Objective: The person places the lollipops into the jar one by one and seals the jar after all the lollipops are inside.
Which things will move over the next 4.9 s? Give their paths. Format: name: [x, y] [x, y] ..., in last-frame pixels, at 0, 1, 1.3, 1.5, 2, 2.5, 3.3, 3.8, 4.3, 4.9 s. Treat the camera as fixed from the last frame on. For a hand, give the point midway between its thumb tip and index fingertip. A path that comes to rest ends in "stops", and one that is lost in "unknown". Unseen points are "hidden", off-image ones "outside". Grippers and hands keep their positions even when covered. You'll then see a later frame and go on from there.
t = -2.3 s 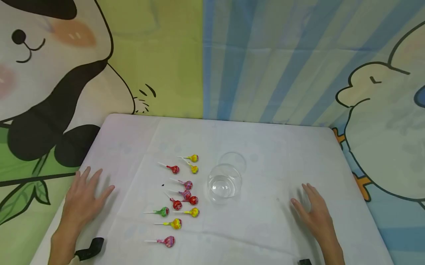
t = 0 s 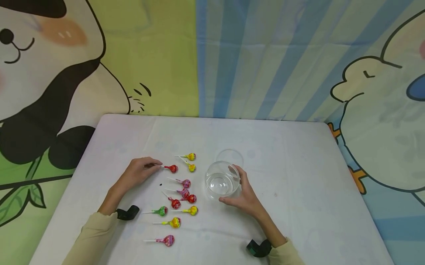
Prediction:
red lollipop: [172, 169] [211, 171] [222, 177] [228, 182] [231, 188] [233, 188] [232, 190] [228, 192] [224, 193] [224, 193]
left hand: [158, 168] [195, 169] [211, 175] [217, 179] [226, 189] [232, 192] [228, 197] [227, 199] [169, 200] [145, 232]

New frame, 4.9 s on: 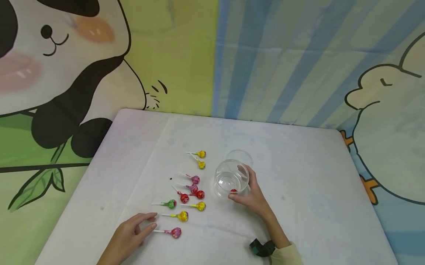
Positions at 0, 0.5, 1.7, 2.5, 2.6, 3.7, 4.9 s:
pink lollipop: [175, 233] [175, 233] [165, 230] [158, 203] [161, 200] [209, 185] [236, 187]
left hand: [155, 223] [155, 231] [142, 231] [133, 209] [136, 206] [187, 185] [222, 183]

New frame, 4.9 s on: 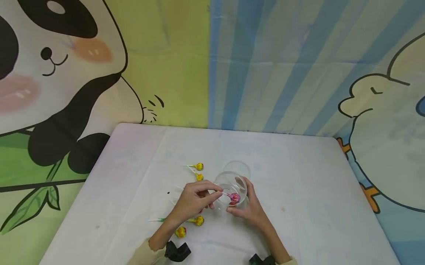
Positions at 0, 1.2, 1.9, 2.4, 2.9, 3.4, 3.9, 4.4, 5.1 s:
pink lollipop: [234, 198] [235, 200] [234, 200] [226, 206] stops
left hand: [219, 195] [232, 199] [231, 197] [191, 188] [154, 212] [147, 214] [149, 206] [169, 168] [185, 166]

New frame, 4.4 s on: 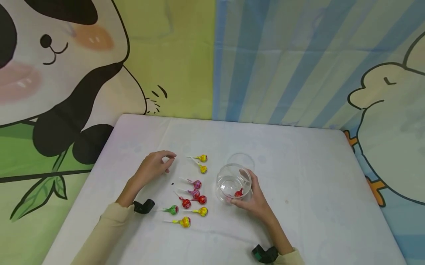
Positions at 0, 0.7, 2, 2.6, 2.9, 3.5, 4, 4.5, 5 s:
yellow lollipop: [202, 158] [202, 158] [196, 143] [224, 168] [228, 173] [235, 184] [240, 192] stops
left hand: [172, 161] [188, 158] [180, 150] [206, 174] [209, 175] [219, 176] [236, 185] [237, 188] [238, 190]

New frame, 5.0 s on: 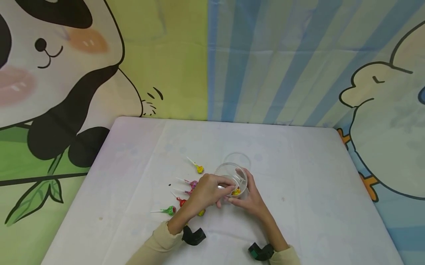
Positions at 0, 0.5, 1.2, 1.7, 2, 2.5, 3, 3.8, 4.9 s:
green lollipop: [171, 211] [171, 211] [171, 211] [171, 211] [171, 211] [171, 211] [171, 211] [159, 199] [204, 181]
left hand: [234, 189] [234, 190] [179, 196] [149, 216] [143, 216] [152, 211] [153, 214] [141, 205] [185, 182]

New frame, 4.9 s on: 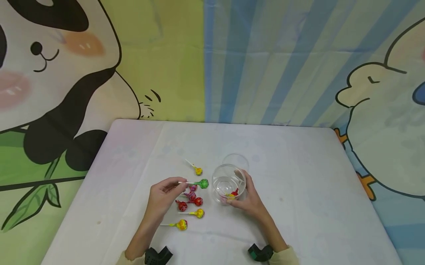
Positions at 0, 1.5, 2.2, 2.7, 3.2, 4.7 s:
green lollipop: [203, 183] hidden [236, 192] stops
left hand: [184, 184] [237, 195] [211, 185] [162, 225] [155, 229] [162, 229]

